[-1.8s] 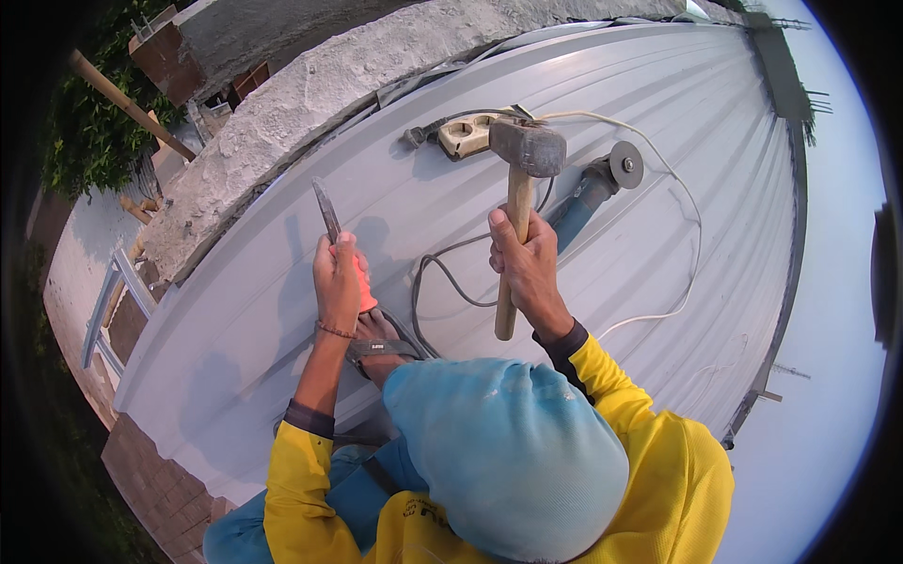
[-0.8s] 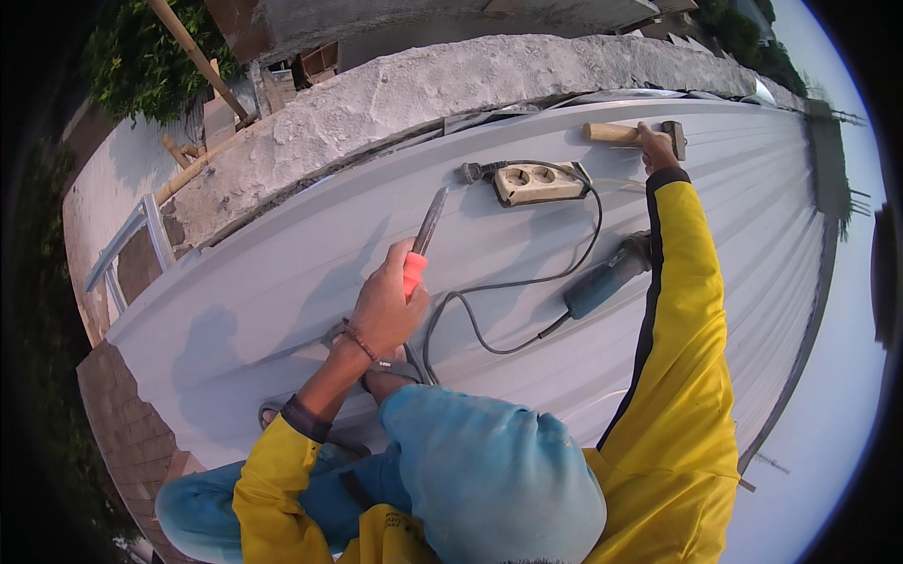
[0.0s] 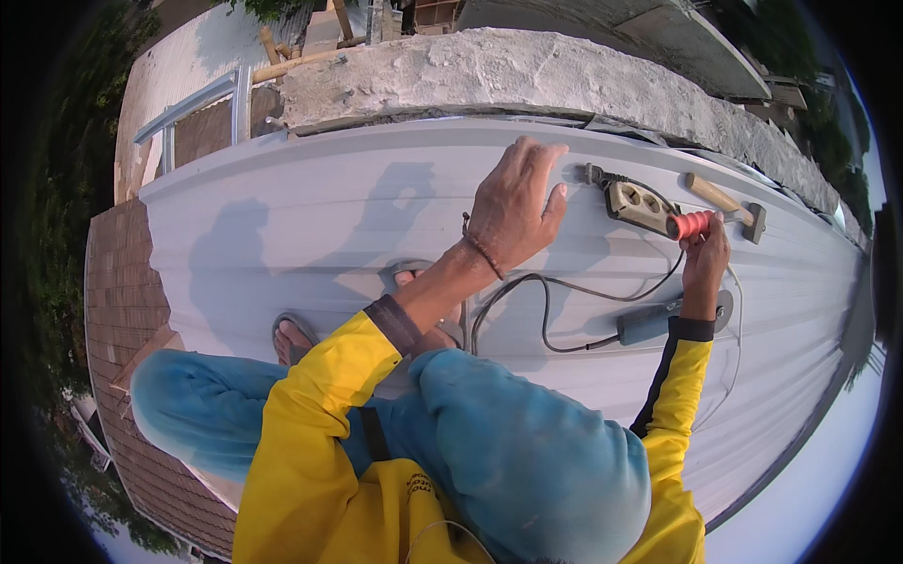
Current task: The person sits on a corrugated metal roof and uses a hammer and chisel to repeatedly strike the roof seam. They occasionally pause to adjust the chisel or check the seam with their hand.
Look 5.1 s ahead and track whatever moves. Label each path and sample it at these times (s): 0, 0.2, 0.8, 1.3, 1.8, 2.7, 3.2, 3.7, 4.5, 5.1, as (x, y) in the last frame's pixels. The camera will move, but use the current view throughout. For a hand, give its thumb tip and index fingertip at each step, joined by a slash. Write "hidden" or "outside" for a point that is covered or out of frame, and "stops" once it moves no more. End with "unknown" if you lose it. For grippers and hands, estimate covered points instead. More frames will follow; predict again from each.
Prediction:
chisel with orange grip: (697, 224) (721, 217) (714, 216) (712, 226) stops
left hand: (553, 193)/(556, 149) (421, 135)/(413, 91) (410, 149)/(379, 108) (348, 186)/(316, 169) (353, 179)/(329, 164) (271, 142)/(245, 137) (406, 207)/(404, 163) (338, 175)/(299, 159) (361, 197)/(336, 166) (369, 170)/(334, 142)
right hand: (718, 213)/(702, 212) (736, 217)/(727, 217) (724, 204)/(716, 224) (719, 215)/(719, 236) (735, 184)/(752, 188) (462, 252)/(467, 248) (473, 239)/(477, 235) (475, 237)/(480, 233) (328, 396)/(316, 358) (451, 265)/(457, 252)

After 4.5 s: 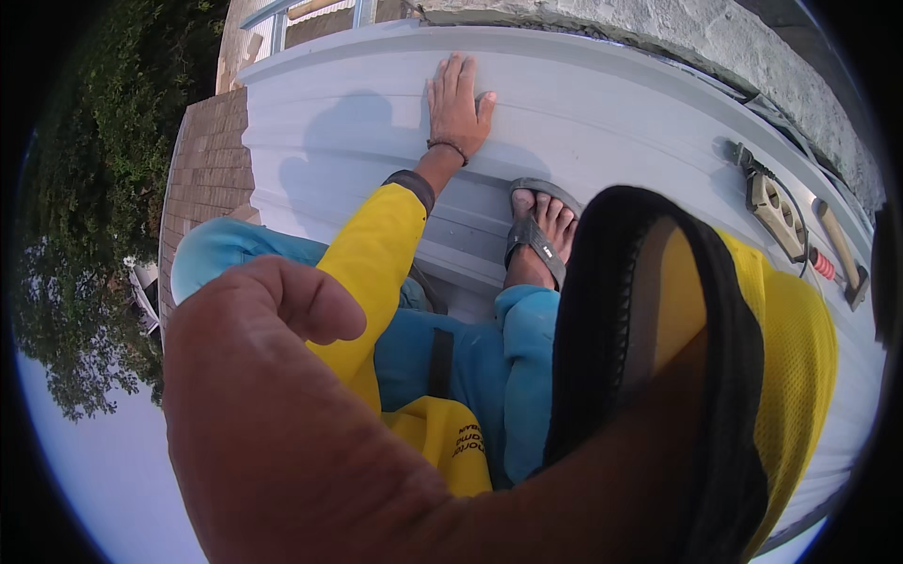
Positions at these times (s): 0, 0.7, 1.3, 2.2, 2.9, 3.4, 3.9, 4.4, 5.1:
wooden-handled club hammer: (844, 257) (844, 257) (844, 257) (850, 271) (857, 291) (792, 222) (819, 239) (738, 223) (641, 207)
chisel with orange grip: (827, 271) (827, 271) (818, 268) (817, 263) (835, 283) (720, 237) (605, 107) (570, 67) (571, 55)
left hand: (493, 97)/(471, 60) (509, 71)/(475, 34) (536, 82)/(523, 41) (554, 98)/(555, 64) (636, 133)/(638, 118) (728, 210)/(723, 227) (603, 77)/(622, 109) (560, 33)/(581, 59) (572, 21)/(584, 41)
right hand: (412, 283)/(414, 228) (589, 185)/(597, 174) (840, 251)/(839, 259) (846, 246)/(839, 243) (851, 280)/(853, 275) (738, 242)/(756, 211) (749, 222)/(750, 218) (702, 189)/(715, 196) (639, 176)/(666, 182)

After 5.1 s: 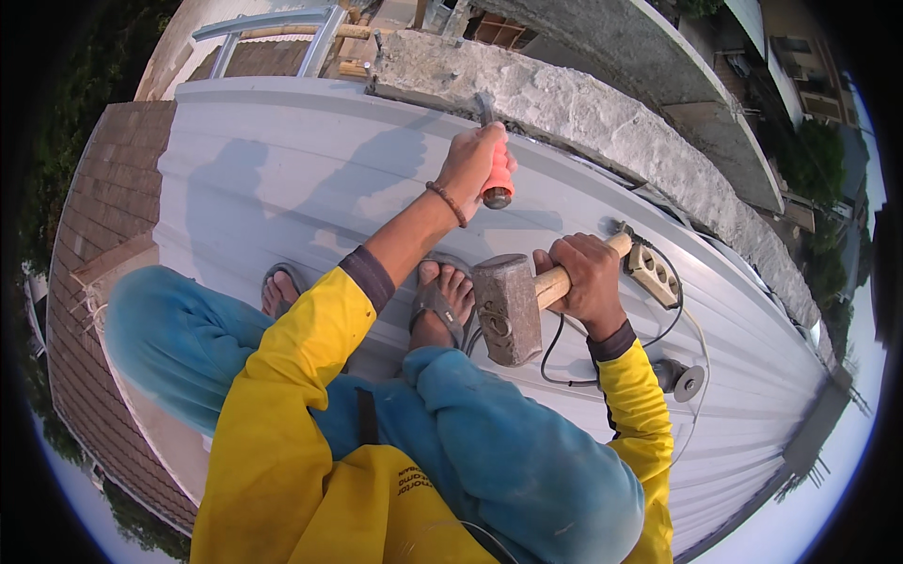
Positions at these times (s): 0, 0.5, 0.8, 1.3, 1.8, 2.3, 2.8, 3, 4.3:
wooden-handled club hammer: (543, 289) (541, 240) (548, 313) (535, 250) (524, 224) (529, 245) (530, 256) (526, 217) (529, 227)
chisel with orange grip: (494, 155) (496, 138) (493, 137) (492, 131) (490, 124) (487, 123) stops
left hand: (501, 124)/(505, 141) (500, 108)/(501, 126) (500, 101)/(501, 118) (497, 103)/(500, 119) (499, 96)/(501, 114) stops
right hand: (536, 260)/(559, 264) (534, 249)/(551, 252) (536, 258)/(557, 263) (530, 235)/(544, 235) (530, 234)/(535, 229) (528, 235)/(536, 233) (527, 230)/(536, 230) (530, 223)/(539, 222) (529, 222)/(541, 225)

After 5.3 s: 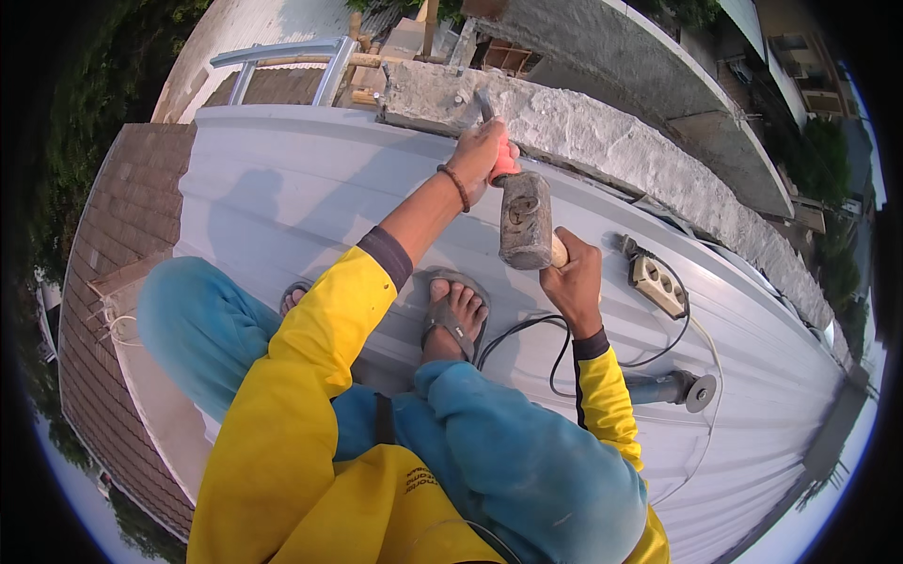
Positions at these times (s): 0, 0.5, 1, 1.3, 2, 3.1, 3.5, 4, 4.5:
wooden-handled club hammer: (543, 240) (655, 248) (620, 244) (565, 212) (586, 252) (575, 294) (581, 298) (539, 256) (569, 272)
chisel with orange grip: (498, 145) (528, 116) (523, 121) (521, 120) (496, 164) (519, 173) (518, 171) (506, 162) (514, 156)
left hand: (502, 119)/(506, 136) (513, 86)/(526, 100) (512, 92)/(521, 105) (510, 94)/(522, 108) (498, 137)/(507, 159) (515, 143)/(524, 162) (514, 141)/(521, 159) (507, 136)/(512, 153) (516, 126)/(518, 142)
right hand: (536, 246)/(547, 249) (648, 241)/(610, 232) (593, 213)/(565, 227) (546, 207)/(531, 232) (565, 240)/(549, 251) (556, 264)/(539, 269) (551, 268)/(535, 273) (517, 255)/(509, 269) (541, 259)/(531, 268)

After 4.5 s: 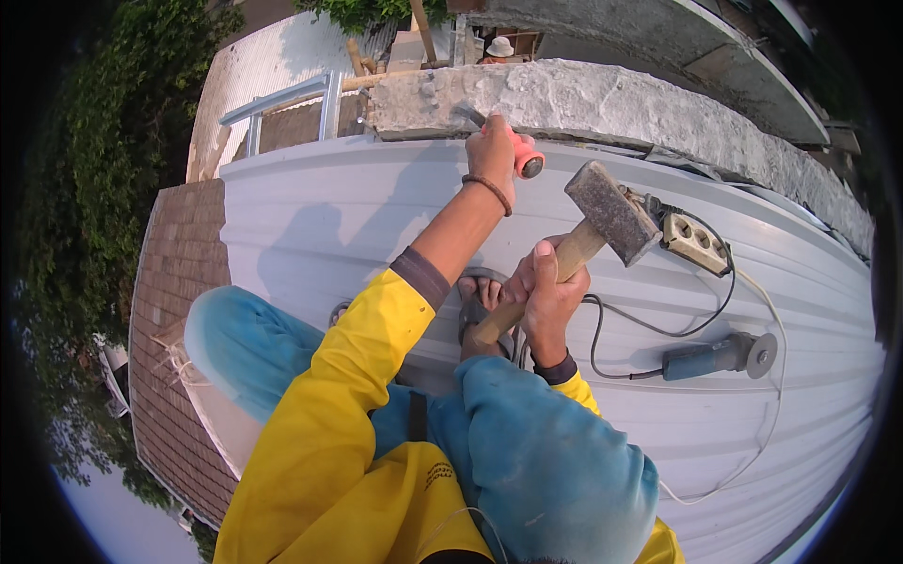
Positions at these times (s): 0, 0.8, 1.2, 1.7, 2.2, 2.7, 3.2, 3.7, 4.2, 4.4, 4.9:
wooden-handled club hammer: (578, 247) (617, 253) (636, 265) (614, 248) (541, 204) (545, 206) (570, 219) (521, 218) (523, 221) (607, 277) (556, 233)
chisel with orange grip: (506, 141) (501, 129) (500, 128) (499, 123) (491, 118) (491, 119) (498, 132) (486, 128) stops
left hand: (498, 111)/(506, 126) (486, 101)/(493, 109) (485, 102)/(494, 111) (483, 99)/(498, 108) (483, 99)/(495, 106) (485, 95)/(494, 102) (489, 99)/(494, 112) (482, 100)/(485, 111) (483, 101)/(486, 111) (480, 100)/(484, 110) (476, 98)/(478, 105)
right hand: (544, 239)/(540, 250) (568, 216)/(564, 223) (589, 230)/(577, 238) (565, 204)/(557, 216) (524, 200)/(521, 213) (518, 204)/(518, 214) (535, 214)/(533, 225) (497, 214)/(496, 227) (495, 218)/(495, 226) (543, 229)/(541, 235) (519, 209)/(516, 219)

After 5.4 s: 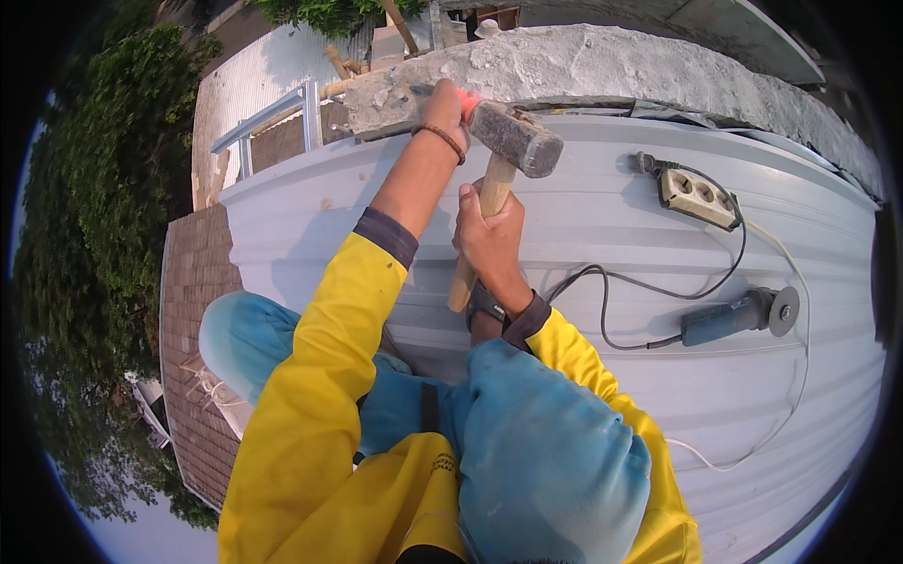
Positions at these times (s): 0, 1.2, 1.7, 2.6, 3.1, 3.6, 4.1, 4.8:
wooden-handled club hammer: (495, 183) (588, 228) (499, 192) (538, 203) (543, 205) (659, 269) (548, 197) (597, 207)
chisel with orange grip: (453, 100) (462, 109) (457, 106) (458, 133) (467, 117) (482, 126) (475, 112) (465, 112)
left hand: (447, 81)/(452, 86) (449, 83)/(453, 92) (446, 79)/(451, 89) (456, 103)/(461, 116) (450, 88)/(468, 103) (459, 103)/(469, 111) (454, 94)/(468, 102) (446, 96)/(456, 97)
right hand: (474, 182)/(474, 196) (522, 190)/(515, 202) (476, 190)/(477, 201) (498, 199)/(501, 212) (503, 200)/(508, 213) (625, 232)/(617, 237) (517, 199)/(521, 214) (531, 180)/(534, 194)

